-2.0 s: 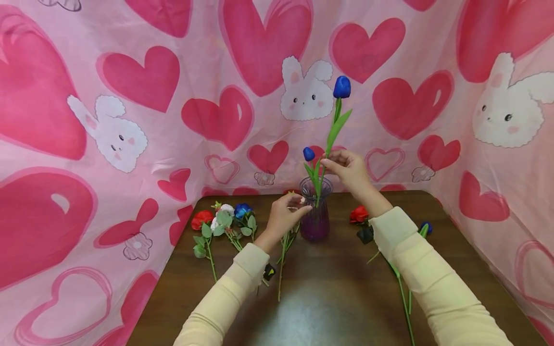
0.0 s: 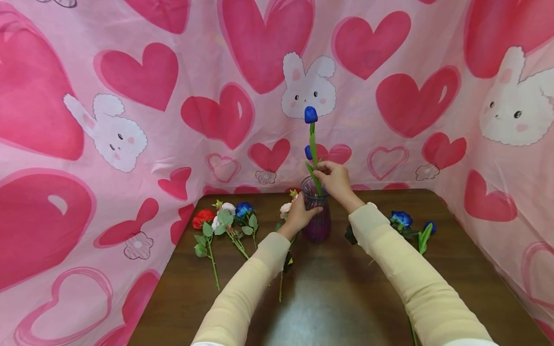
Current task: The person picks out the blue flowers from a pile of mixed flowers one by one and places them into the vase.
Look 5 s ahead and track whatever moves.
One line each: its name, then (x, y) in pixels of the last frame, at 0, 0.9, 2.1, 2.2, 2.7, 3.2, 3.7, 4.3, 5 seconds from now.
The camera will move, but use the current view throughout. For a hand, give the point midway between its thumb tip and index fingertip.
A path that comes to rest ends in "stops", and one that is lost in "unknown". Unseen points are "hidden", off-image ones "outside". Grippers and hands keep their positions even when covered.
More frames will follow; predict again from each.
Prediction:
blue tulip: (313, 153) (306, 166) (301, 171) (301, 171) (301, 171) (302, 173) (308, 185) stops
right hand: (316, 169) (310, 183) (309, 191) (309, 191) (308, 186) (311, 179) (324, 167) (329, 183) (323, 187)

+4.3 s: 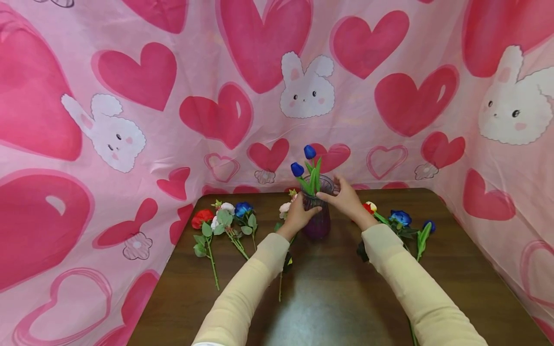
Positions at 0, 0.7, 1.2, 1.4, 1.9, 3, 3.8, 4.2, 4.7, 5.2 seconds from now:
blue rose: (251, 229) (251, 229) (251, 229) (251, 229) (251, 229) (251, 229) (251, 228) (252, 222) (250, 204) (253, 180)
left hand: (316, 199) (317, 199) (316, 198) (311, 200) (277, 204) (258, 251) (256, 256) (255, 250) (257, 230) (263, 210)

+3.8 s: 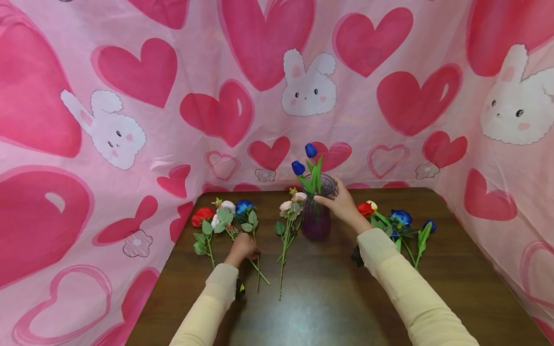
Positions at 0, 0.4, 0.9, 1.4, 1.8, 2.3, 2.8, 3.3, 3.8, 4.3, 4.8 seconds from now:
blue rose: (253, 227) (254, 221) (252, 202) (256, 179) (265, 164) (292, 159) (314, 164) (318, 166) (317, 162) (336, 138) (354, 119)
left hand: (257, 255) (256, 248) (257, 229) (263, 208) (273, 196) (295, 192) (310, 197) (313, 199) (311, 196) (298, 193) (307, 190)
right hand: (325, 186) (325, 185) (324, 185) (329, 181) (334, 169) (312, 174) (309, 180) (313, 181) (314, 178) (330, 158) (343, 136)

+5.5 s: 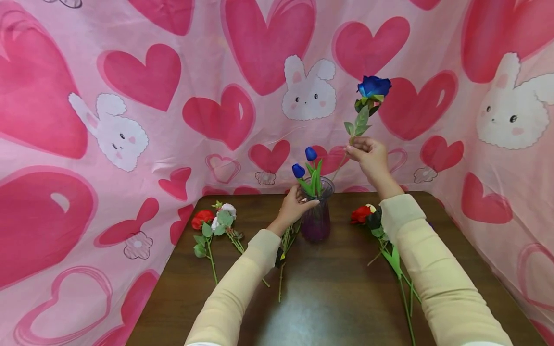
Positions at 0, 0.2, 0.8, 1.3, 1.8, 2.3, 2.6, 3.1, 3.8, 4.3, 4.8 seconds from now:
blue rose: (358, 128) (356, 133) (343, 147) (337, 156) (335, 161) (330, 166) stops
right hand: (349, 143) (348, 148) (337, 163) (333, 171) (330, 179) (326, 182) (325, 182) (325, 183) (333, 180) (363, 186) (405, 207)

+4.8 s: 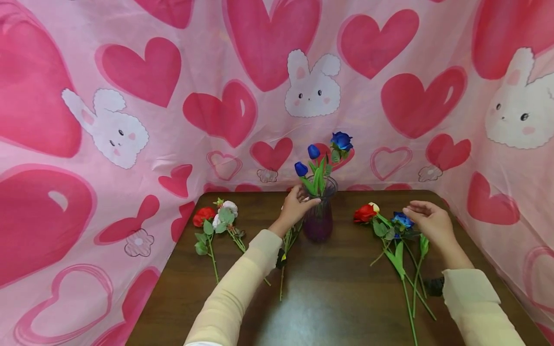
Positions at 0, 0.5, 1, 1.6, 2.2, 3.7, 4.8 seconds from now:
blue tulip: (423, 249) (423, 249) (423, 249) (425, 248) (424, 248) (425, 178) (348, 152)
right hand: (410, 207) (426, 237) (422, 268) (419, 278) (423, 277) (404, 202) (344, 182)

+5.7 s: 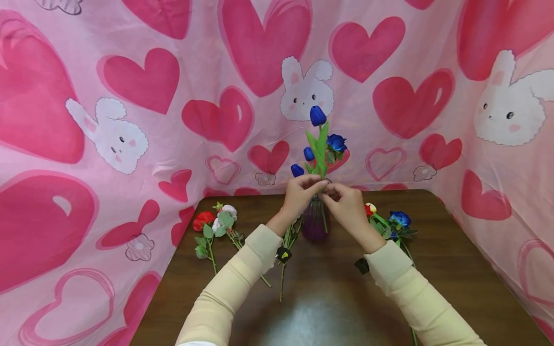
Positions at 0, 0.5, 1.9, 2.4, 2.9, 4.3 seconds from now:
blue tulip: (321, 160) (321, 163) (325, 125) (330, 139) (336, 154) (338, 172)
left hand: (325, 180) (325, 184) (328, 145) (328, 157) (332, 169) (330, 191)

